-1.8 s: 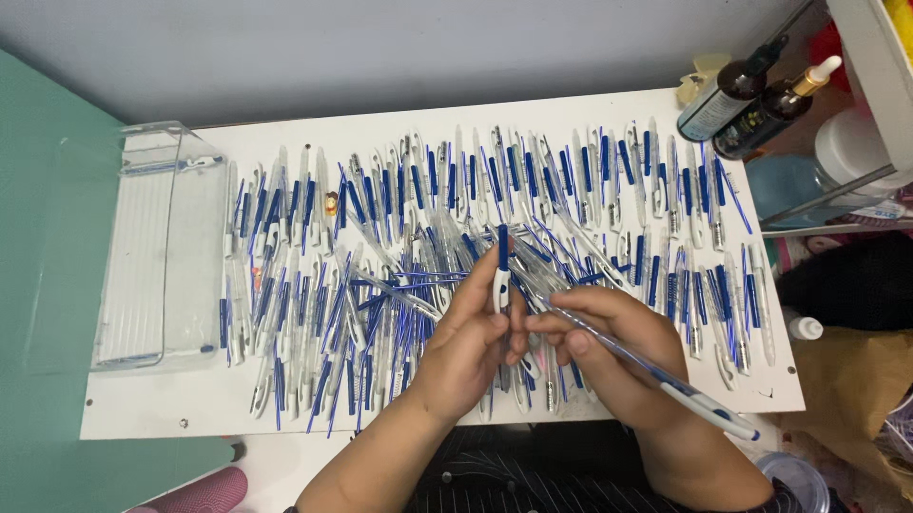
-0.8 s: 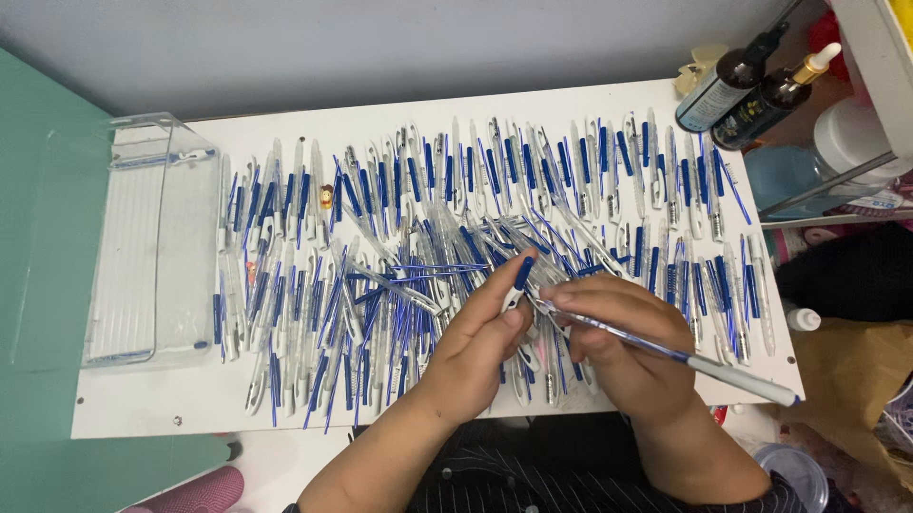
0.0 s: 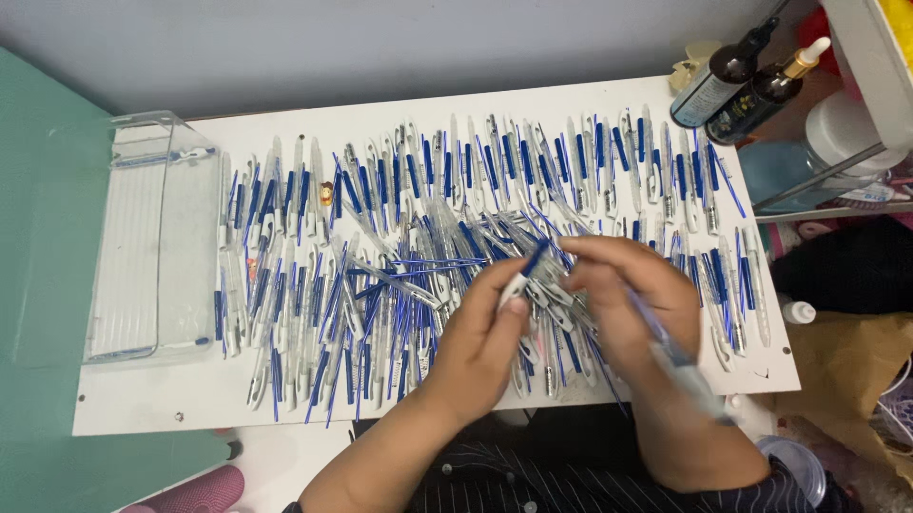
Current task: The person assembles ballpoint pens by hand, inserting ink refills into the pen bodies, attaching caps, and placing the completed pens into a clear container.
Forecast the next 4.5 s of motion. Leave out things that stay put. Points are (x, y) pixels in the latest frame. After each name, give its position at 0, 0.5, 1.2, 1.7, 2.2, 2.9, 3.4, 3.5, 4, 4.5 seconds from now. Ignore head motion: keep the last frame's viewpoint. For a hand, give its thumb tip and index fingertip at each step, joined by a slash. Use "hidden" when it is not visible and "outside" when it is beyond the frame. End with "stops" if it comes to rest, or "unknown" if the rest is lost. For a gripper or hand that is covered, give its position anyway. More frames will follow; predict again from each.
clear pen with white clip: (512, 292) (513, 290) (513, 292) (505, 295) (533, 306) (466, 296) (588, 263) (587, 267) (693, 187) (592, 292)
blue and white ballpoint pen: (663, 345) (626, 364) (598, 386) (595, 389) (638, 353) (584, 338) (677, 309) (703, 303) (810, 261) (692, 285)
blue pen plunger: (534, 258) (535, 256) (536, 258) (511, 255) (556, 266) hidden hidden hidden hidden hidden
thin blue ink refill: hidden hidden hidden hidden hidden hidden hidden hidden (521, 268) (539, 286)
left hand: (516, 305)/(535, 267) (512, 305)/(526, 255) (510, 310)/(524, 259) (509, 311)/(499, 257) (533, 325)/(544, 267) (415, 250)/(417, 226) (509, 306)/(527, 294) (520, 317)/(537, 300) (497, 298)/(507, 279) (524, 297)/(534, 289)
right hand: (588, 265)/(563, 248) (539, 316)/(535, 298) (530, 311)/(515, 304) (528, 319)/(516, 296) (544, 279)/(535, 249) (520, 309)/(504, 254) (605, 250)/(581, 242) (630, 228)/(602, 240) (778, 161)/(726, 153) (586, 226)/(588, 238)

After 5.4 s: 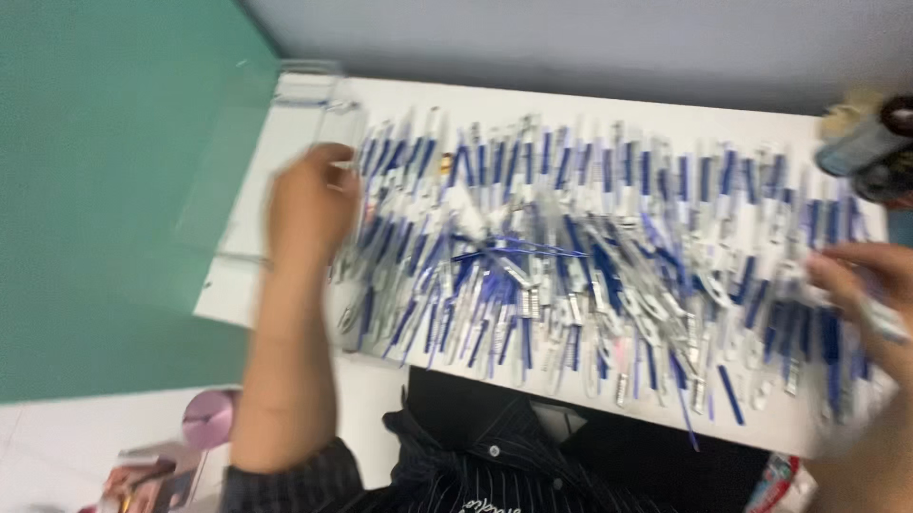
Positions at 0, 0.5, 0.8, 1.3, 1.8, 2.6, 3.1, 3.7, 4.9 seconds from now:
clear pen with white clip: (276, 246) (268, 248) (282, 246) (289, 144) (658, 258) (663, 269) (686, 299) (640, 304) (634, 296)
blue and white ballpoint pen: (877, 316) (889, 322) (897, 326) (912, 332) (782, 391) (777, 375) (862, 334) (884, 372) (743, 397)
blue pen plunger: hidden hidden hidden hidden (683, 217) (685, 226) (713, 273) (672, 266) (661, 254)
left hand: (351, 181)/(364, 164) (279, 233)/(275, 239) (269, 239)/(290, 219) (315, 168)/(299, 157) (639, 297)/(661, 269) (645, 311)/(659, 282) (657, 323)/(691, 293) (631, 337)/(671, 268) (623, 330)/(657, 254)
right hand: (817, 261)/(826, 253) (843, 293)/(860, 275) unknown

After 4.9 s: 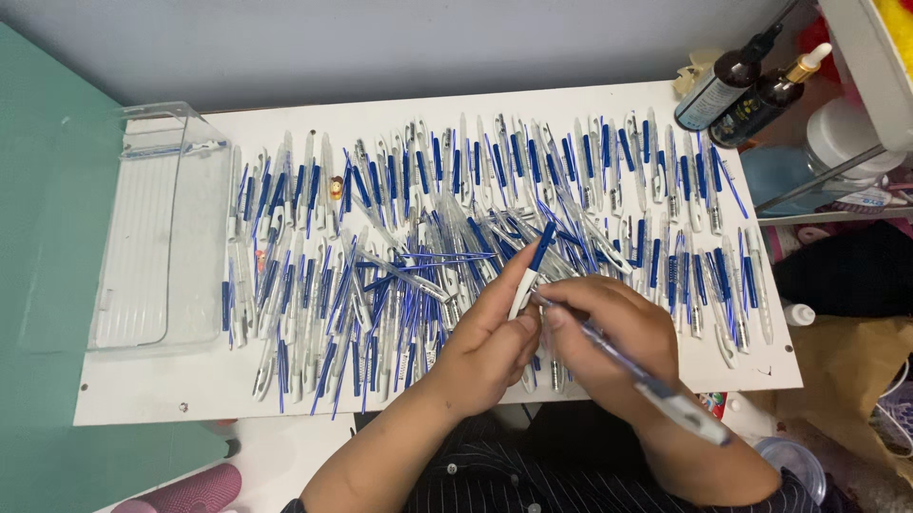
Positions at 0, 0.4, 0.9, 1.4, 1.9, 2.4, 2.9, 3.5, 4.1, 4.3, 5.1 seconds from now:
clear pen with white clip: (522, 298) (543, 307) (463, 277) (597, 243) (753, 198) (624, 264) (596, 249) hidden hidden hidden hidden
clear pen with white clip: (174, 150) (174, 150) (174, 150) (174, 150) (174, 150) (174, 150) (174, 150) (174, 150) (175, 169) (147, 153) (551, 284)
blue and white ballpoint pen: (635, 370) (705, 284) (629, 281) (712, 309) (868, 284) (711, 301) (624, 241) (691, 223) (752, 286) (756, 289) (694, 400)
blue pen plunger: (542, 247) (589, 260) hidden hidden hidden hidden hidden hidden hidden hidden hidden
thin blue ink refill: hidden hidden hidden hidden (538, 255) (575, 259) (571, 240) (566, 193) stops
left hand: (525, 329)/(539, 247) (543, 327)/(571, 267) (425, 217)/(446, 209) (496, 265)/(511, 259) (498, 280)/(512, 272) (534, 277)/(548, 269) (571, 265)/(554, 263) (224, 186)/(231, 189) (153, 182)/(171, 177) (138, 177)/(141, 171) (547, 318)/(562, 288)
right hand: (561, 304)/(541, 289) (619, 221)/(592, 227) (559, 245)/(547, 219) (631, 229)/(621, 222) (801, 178)/(789, 169) (616, 236)/(623, 236) (591, 237)/(588, 228) (620, 206)/(633, 182) (689, 239)/(690, 223) (699, 221)/(689, 216) (584, 336)/(591, 319)

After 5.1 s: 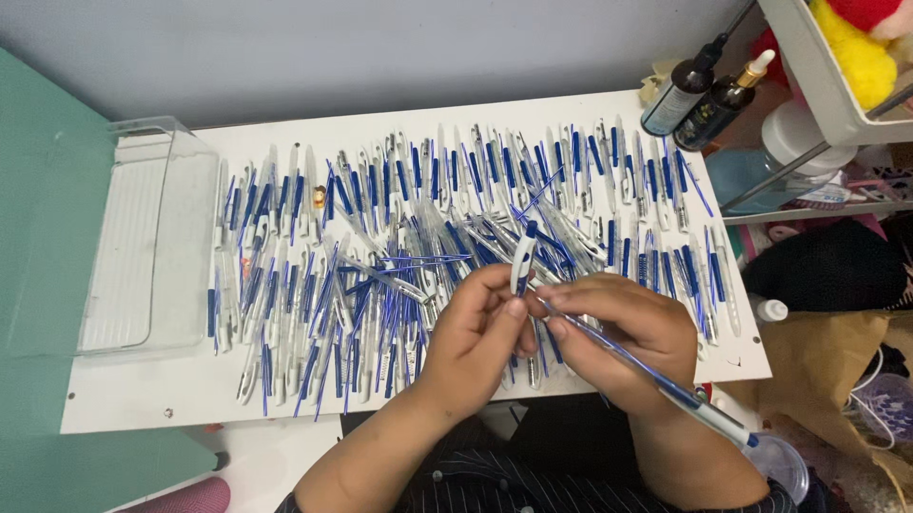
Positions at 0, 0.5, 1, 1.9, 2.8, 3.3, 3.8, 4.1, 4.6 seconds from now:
clear pen with white clip: (521, 274) (532, 270) (509, 283) (504, 288) (500, 280) (494, 283) (518, 306) (491, 286) (456, 278)
blue and white ballpoint pen: (649, 373) (636, 355) (676, 330) (678, 322) (587, 363) (664, 308) (635, 318) (700, 266) (571, 274)
blue pen plunger: (531, 229) (545, 227) (523, 237) (524, 246) (513, 245) (510, 251) (544, 275) (590, 229) hidden
left hand: (516, 305)/(531, 277) (526, 299)/(530, 275) (509, 308)/(517, 290) (494, 314)/(521, 245) (494, 288)/(507, 242) (485, 288)/(510, 247) (511, 313)/(538, 277) (487, 293)/(515, 276) (444, 243)/(458, 219)
right hand: (548, 318)/(553, 301) (535, 297)/(541, 285) (593, 273)/(574, 252) (596, 266)/(561, 227) (522, 299)/(504, 280) (654, 280)/(563, 229) (569, 248)/(549, 247) (615, 205)/(606, 204) (525, 252)/(520, 228)

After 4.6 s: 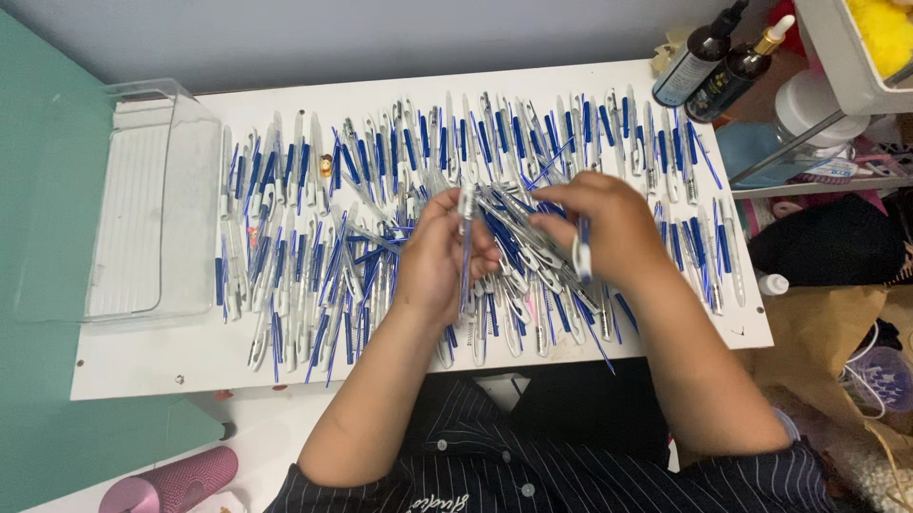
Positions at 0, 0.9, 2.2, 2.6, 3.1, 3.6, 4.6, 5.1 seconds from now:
clear pen with white clip: (466, 249) (601, 202) hidden hidden hidden hidden hidden hidden
blue and white ballpoint pen: (583, 245) (706, 241) (645, 199) (564, 241) (529, 278) (397, 290) (392, 232) (401, 263)
thin blue ink refill: hidden (506, 261) (522, 207) (500, 226) hidden hidden hidden hidden
left hand: (456, 213)/(470, 190) (497, 246)/(519, 236) (489, 243)/(496, 235) (498, 247)/(483, 233) (553, 304)/(532, 246) (397, 317)/(392, 281) (390, 258)/(407, 222) (444, 298)/(446, 268)
right hand: (537, 224)/(533, 199) (609, 183)/(604, 179) (564, 172)/(566, 179) (561, 222)/(555, 207) (522, 278)/(505, 229) (691, 294)/(710, 250) outside (874, 192)/(866, 198)

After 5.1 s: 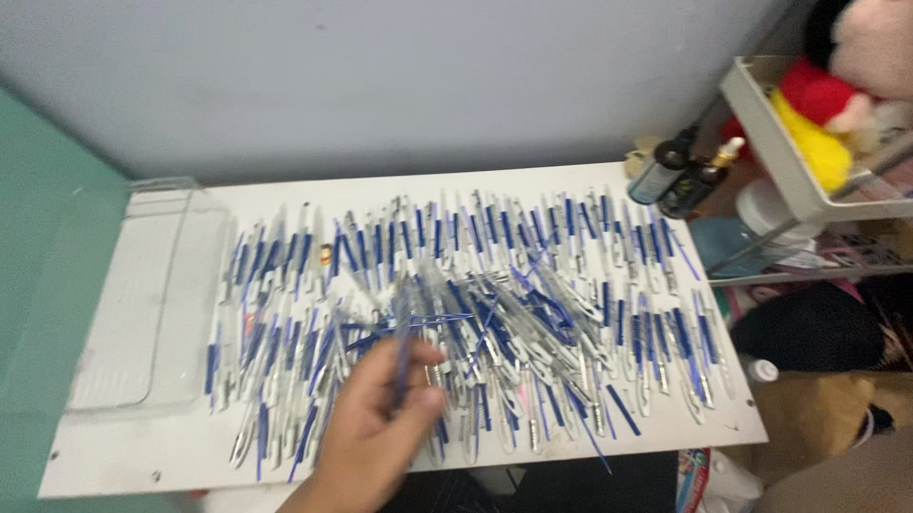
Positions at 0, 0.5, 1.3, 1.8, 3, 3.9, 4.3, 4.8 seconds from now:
blue and white ballpoint pen: (401, 349) (418, 324) (387, 295) (510, 357) (474, 326) (473, 329) (479, 332) (477, 336)
thin metal tool: hidden (510, 341) (507, 347) (615, 301) (499, 334) (485, 349) stops
left hand: (441, 385)/(444, 354) (479, 324)/(489, 318) (420, 309)/(407, 296) (484, 380)/(482, 360) (472, 353)/(495, 310) (465, 353)/(494, 315) (470, 357)/(492, 314) (471, 360)/(488, 317)
right hand: (845, 284)/(838, 290) (517, 363)/(507, 329) (520, 367)/(506, 342) (552, 322)/(534, 325) (519, 353)/(490, 330) (505, 375)/(474, 354) stops

